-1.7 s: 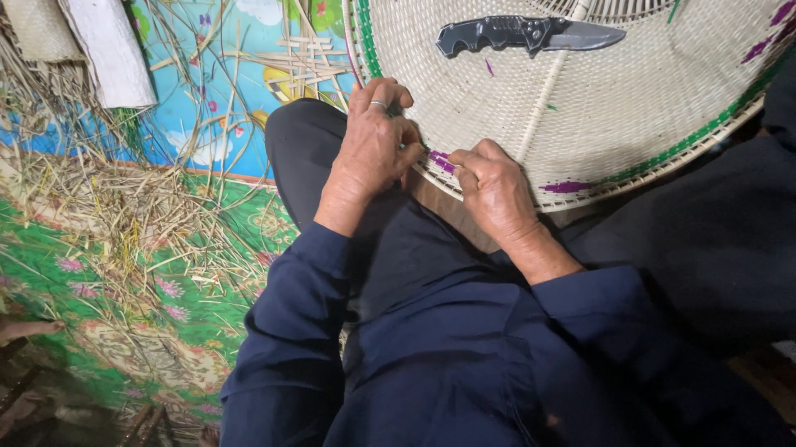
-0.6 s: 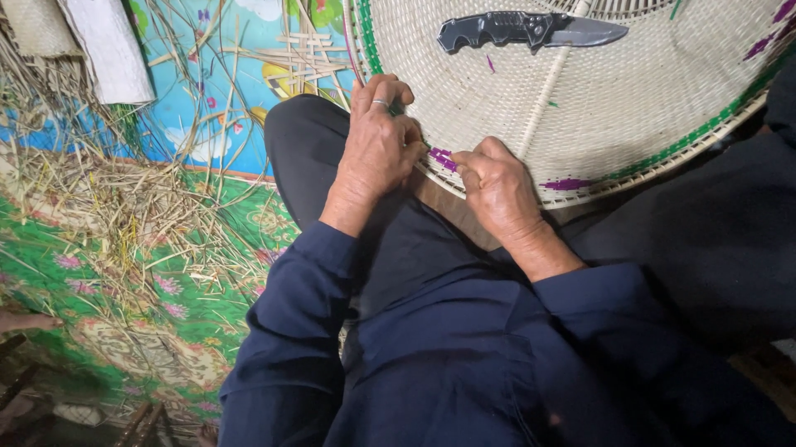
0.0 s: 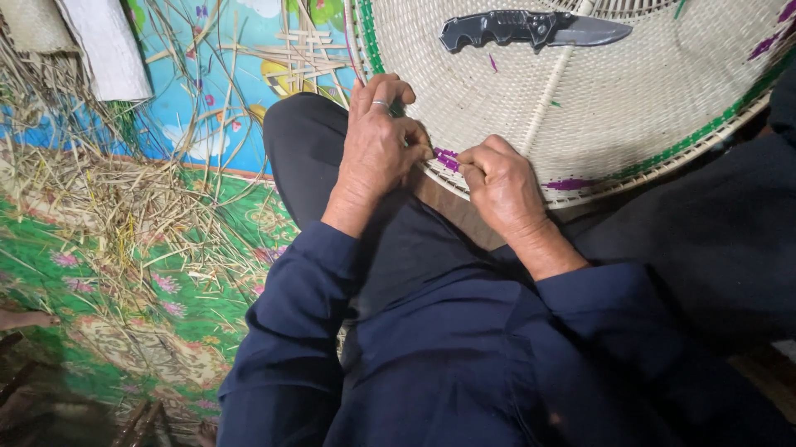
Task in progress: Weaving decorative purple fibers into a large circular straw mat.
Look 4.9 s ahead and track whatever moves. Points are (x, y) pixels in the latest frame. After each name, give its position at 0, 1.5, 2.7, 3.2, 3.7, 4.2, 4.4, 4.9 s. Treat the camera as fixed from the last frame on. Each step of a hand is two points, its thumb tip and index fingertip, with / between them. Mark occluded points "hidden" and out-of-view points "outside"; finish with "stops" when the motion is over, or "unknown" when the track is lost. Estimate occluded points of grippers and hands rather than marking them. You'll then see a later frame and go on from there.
left hand: (429, 155)/(420, 152) (410, 141)/(403, 145) (425, 151)/(412, 149) (431, 156)/(423, 148) (421, 147)/(410, 148) stops
right hand: (468, 170)/(464, 166) (468, 171)/(464, 172) (455, 168)/(454, 156) (452, 165)/(449, 156) (467, 166)/(462, 156) stops

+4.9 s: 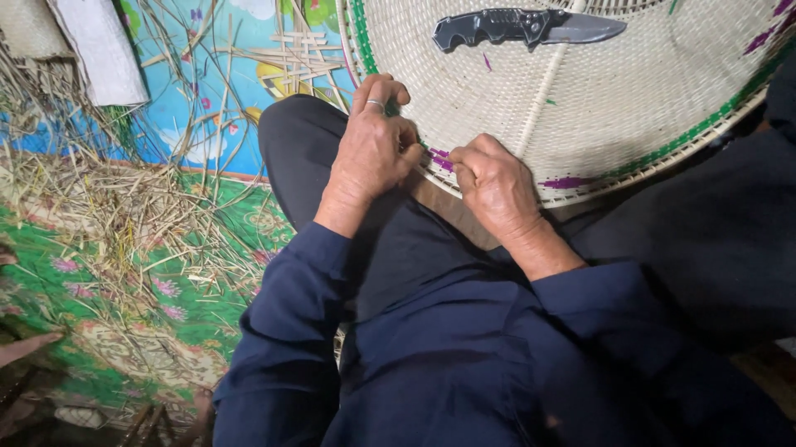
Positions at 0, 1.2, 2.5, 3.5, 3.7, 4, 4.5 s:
purple fiber strand with needle: (438, 155) (438, 156) (443, 157) (435, 147) (442, 150) (487, 175) (467, 159)
left hand: (414, 148)/(406, 151) (413, 146)/(413, 146) (427, 159)/(419, 150) (439, 217)/(444, 166) (445, 225)/(439, 163) (445, 230)/(438, 167) (410, 201)/(415, 183)
right hand: (460, 168)/(453, 159) (464, 169)/(455, 159) (470, 174)/(457, 158) (483, 166)/(497, 176) (501, 172)/(513, 179) (544, 194)/(558, 199) (484, 165)/(492, 174)

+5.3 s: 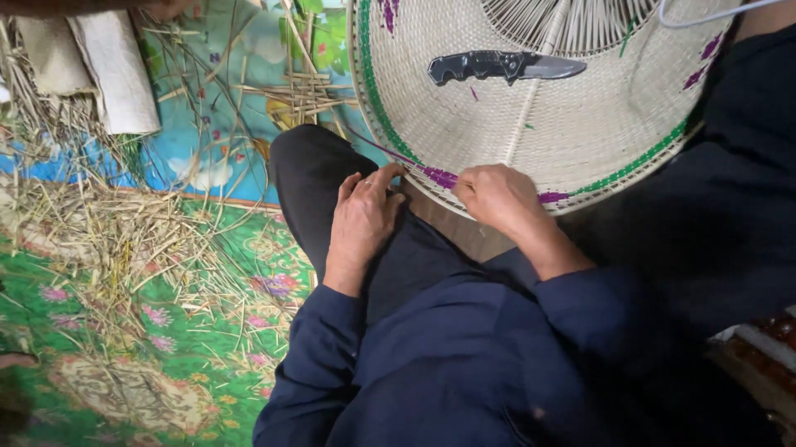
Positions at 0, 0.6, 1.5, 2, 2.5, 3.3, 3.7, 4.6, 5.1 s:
purple fiber strand with needle: (448, 180) (476, 196) (459, 189) stops
left hand: (404, 201)/(401, 172) (406, 201)/(399, 198) (403, 200)/(397, 197) (402, 200)/(396, 197) (402, 202)/(396, 198) (402, 203)/(396, 201) (401, 203)/(395, 199) (389, 139)/(383, 128) (496, 84)/(500, 48)
right hand: (464, 186)/(469, 196) (489, 198)/(497, 208) (467, 188)/(476, 201) (467, 191)/(476, 199) (461, 191)/(468, 200) (458, 192)/(462, 201) (456, 191)/(462, 201) (460, 191)/(467, 197) (463, 196)/(469, 196)

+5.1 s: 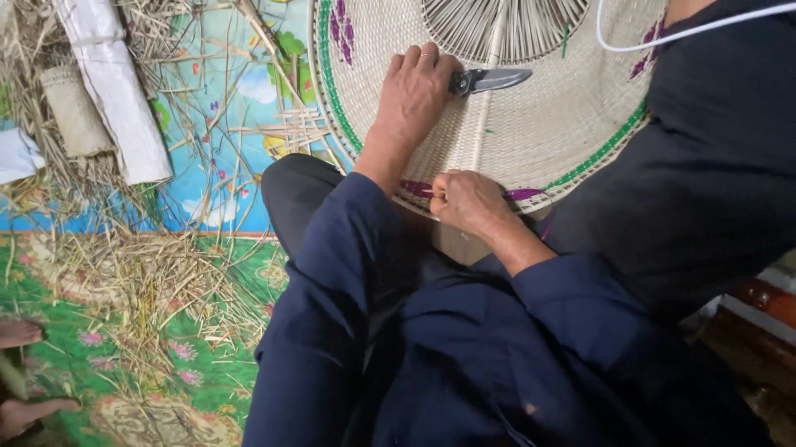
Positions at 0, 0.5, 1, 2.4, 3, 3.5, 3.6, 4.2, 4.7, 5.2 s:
black folding knife: (468, 82) (329, 178) (388, 216) (385, 216) (387, 211) (392, 210) (394, 211) (345, 162) (292, 108) (257, 82)
purple fiber strand with needle: (433, 192) (545, 214) (547, 209) (543, 192) (499, 190) (494, 185) (491, 191) (560, 207) (555, 204) (545, 198)
large round woven straw mat: (495, 60) (495, 60) (495, 60) (495, 60) (495, 60) (495, 60) (495, 60) (495, 60) (489, 44) (438, 47)
left hand: (455, 95)/(451, 63) (342, 204)/(330, 172) (387, 240)/(381, 217) (382, 232)/(378, 212) (380, 227)/(374, 215) (384, 230)/(377, 209) (385, 232)/(380, 213) (373, 173)/(359, 159) (322, 127)/(315, 126) (281, 107)/(278, 105)
right hand: (440, 200)/(446, 200) (439, 194)/(446, 199) (437, 189)/(448, 197) (435, 192)/(442, 198) (429, 197)/(439, 202) (415, 206)/(424, 216) (414, 214)/(419, 224) (579, 90)/(576, 88) (577, 98)/(574, 89) (525, 112)/(521, 104)

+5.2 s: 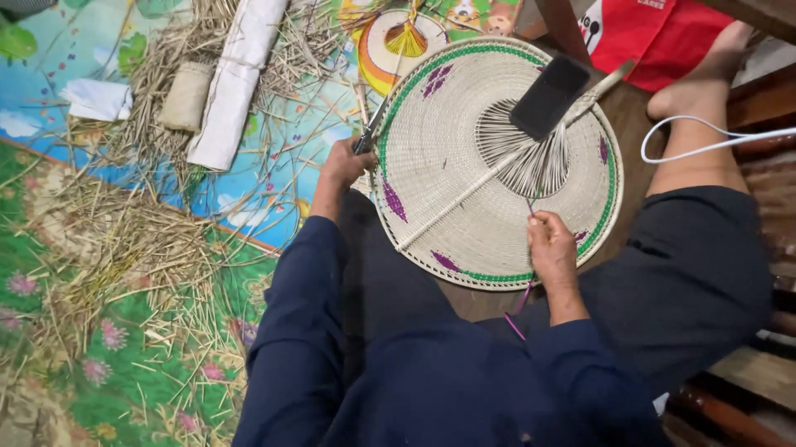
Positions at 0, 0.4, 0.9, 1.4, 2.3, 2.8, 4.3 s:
black folding knife: (367, 137) (376, 152) (372, 156) (368, 164) (369, 164) (368, 165) (373, 173)
purple fiber strand with needle: (529, 286) (507, 290) (461, 240) (471, 227) (472, 227) (452, 239) (457, 245)
large round woven straw mat: (498, 164) (500, 165) (488, 147) (477, 139) (479, 136) stops
left hand: (371, 158)/(370, 156) (382, 171)/(380, 165) (385, 171)/(383, 166) (381, 168)/(381, 168) (383, 167)/(383, 167) (387, 173)/(381, 170) (398, 186)/(392, 171)
right hand: (532, 223)/(530, 219) (492, 232)/(491, 226) (416, 214)/(409, 201) (403, 212)/(392, 191) (403, 210)/(392, 186) (421, 200)/(413, 187) (417, 207)/(408, 195)

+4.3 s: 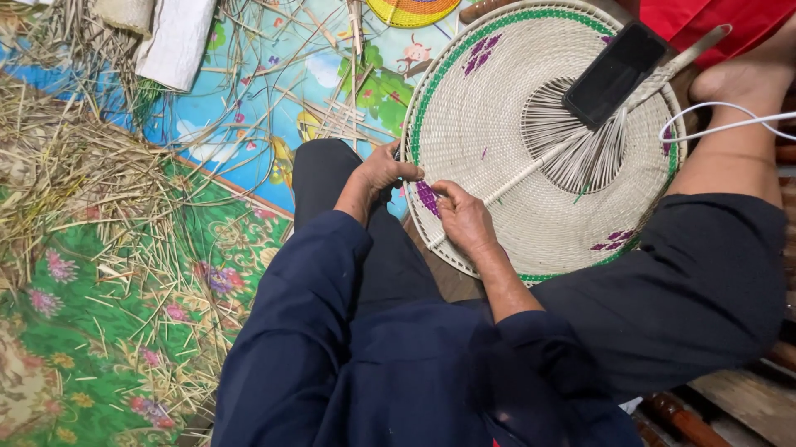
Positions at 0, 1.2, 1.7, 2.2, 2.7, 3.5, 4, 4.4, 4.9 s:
black folding knife: (397, 154) (344, 134) (396, 153) (397, 157) (399, 156) (379, 159) (405, 180) (407, 187) (396, 158)
purple fiber strand with needle: (479, 255) (518, 242) (494, 241) (443, 197) (449, 193) (604, 287) (618, 280) (594, 269) (567, 278)
large round woven straw mat: (542, 144) (556, 165) stops
left hand: (423, 175)/(419, 156) (356, 118)/(351, 118) (414, 168)/(409, 159) (413, 172)/(408, 167) (415, 170)/(411, 168) (385, 145)/(386, 149) (420, 186)/(414, 167) (424, 200)/(414, 182) (411, 169)/(408, 149)
right hand: (443, 205)/(434, 189) (590, 169)/(607, 155) (454, 198)/(457, 199) (438, 191)/(448, 199) (445, 185)/(451, 193) outside/(779, 286) outside/(781, 248) (697, 206)/(682, 206) (614, 211)/(606, 210)

